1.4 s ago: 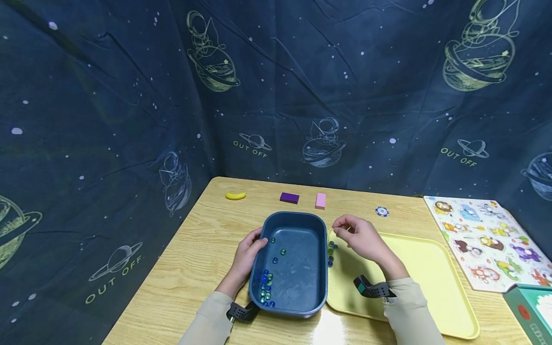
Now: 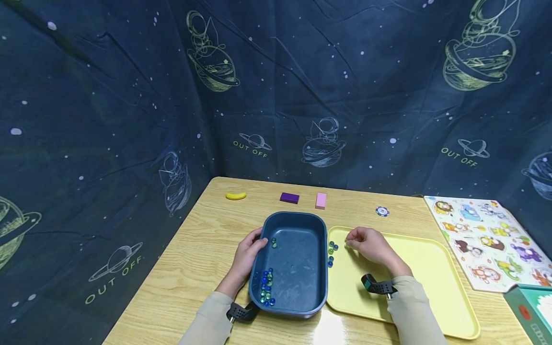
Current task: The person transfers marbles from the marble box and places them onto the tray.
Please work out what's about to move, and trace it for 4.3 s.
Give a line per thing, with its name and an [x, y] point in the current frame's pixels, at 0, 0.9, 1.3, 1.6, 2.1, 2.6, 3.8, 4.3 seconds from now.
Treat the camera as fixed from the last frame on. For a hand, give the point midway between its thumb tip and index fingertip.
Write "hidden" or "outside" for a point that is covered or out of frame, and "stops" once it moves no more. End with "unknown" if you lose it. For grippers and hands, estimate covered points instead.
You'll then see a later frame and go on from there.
green glass marble: [348, 242] [336, 239] [332, 238] stops
right hand: [338, 240] [308, 233] [282, 251] [266, 270] [263, 283] [260, 299] [265, 304] [264, 299]

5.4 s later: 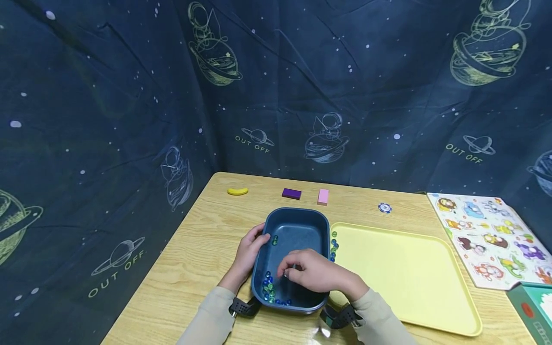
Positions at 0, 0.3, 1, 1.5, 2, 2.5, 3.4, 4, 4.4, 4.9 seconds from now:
green glass marble: [283, 274] [303, 251] [360, 229] [367, 237] [343, 268] stops
right hand: [275, 271] [293, 250] [346, 227] [354, 234] [343, 229] [310, 236] [269, 279] [261, 294] [263, 298] [263, 299]

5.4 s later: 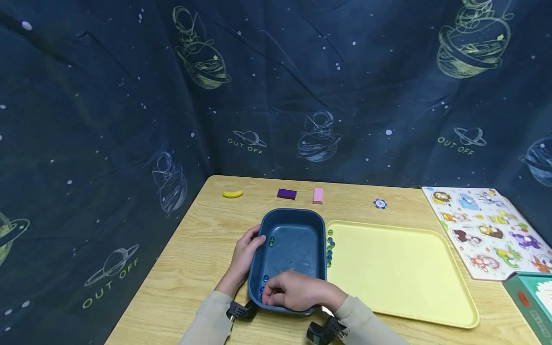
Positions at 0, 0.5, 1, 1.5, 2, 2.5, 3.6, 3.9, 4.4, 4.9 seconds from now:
green glass marble: [267, 300] [272, 277] [299, 246] [336, 223] [357, 227] [350, 241] hidden hidden hidden hidden
right hand: [259, 299] [265, 278] [286, 247] [323, 223] [346, 228] [342, 238] [285, 240] [260, 267] [259, 284] [256, 295]

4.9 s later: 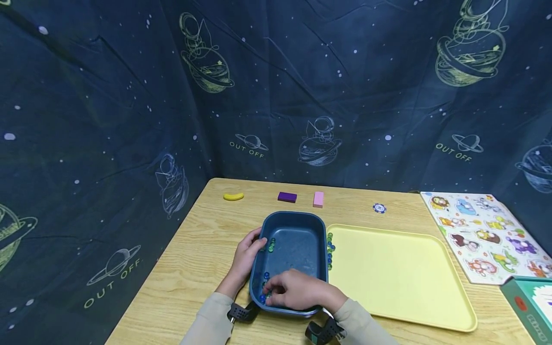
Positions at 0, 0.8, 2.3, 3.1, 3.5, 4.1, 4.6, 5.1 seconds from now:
blue glass marble: hidden [269, 302] [272, 277] [348, 227] [359, 235] [354, 242] [339, 251] [339, 251]
right hand: [257, 297] [261, 302] [263, 276] [336, 228] [347, 233] [344, 240] [339, 235] [289, 250]

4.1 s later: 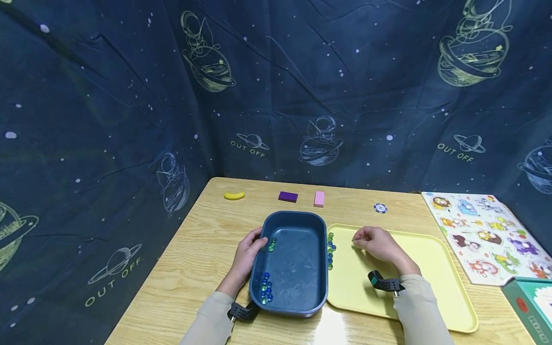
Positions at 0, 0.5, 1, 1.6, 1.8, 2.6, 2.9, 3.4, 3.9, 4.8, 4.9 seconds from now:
blue glass marble: [354, 242] [339, 251] stops
green glass marble: hidden hidden hidden hidden hidden hidden hidden hidden [274, 301] [321, 229] [330, 225]
right hand: [345, 240] [339, 235] [289, 250] [269, 280] [265, 289] [264, 301] [266, 301] [269, 301] [266, 303] [311, 228] [319, 224]

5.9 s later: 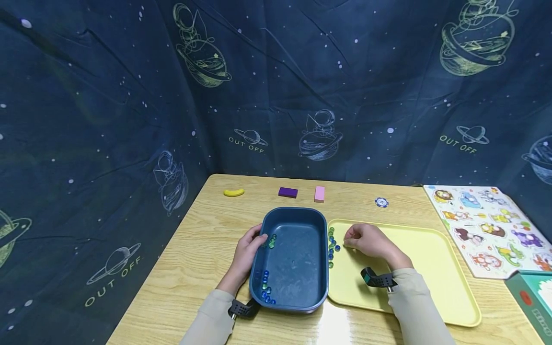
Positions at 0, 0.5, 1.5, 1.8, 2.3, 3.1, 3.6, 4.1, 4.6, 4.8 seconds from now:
blue glass marble: hidden hidden hidden hidden hidden [273, 300] [272, 299] [275, 277] [295, 245] [311, 229]
right hand: [337, 240] [324, 229] [263, 288] [262, 293] [263, 297] [265, 299] [264, 300] [268, 276] [286, 245] [300, 229]

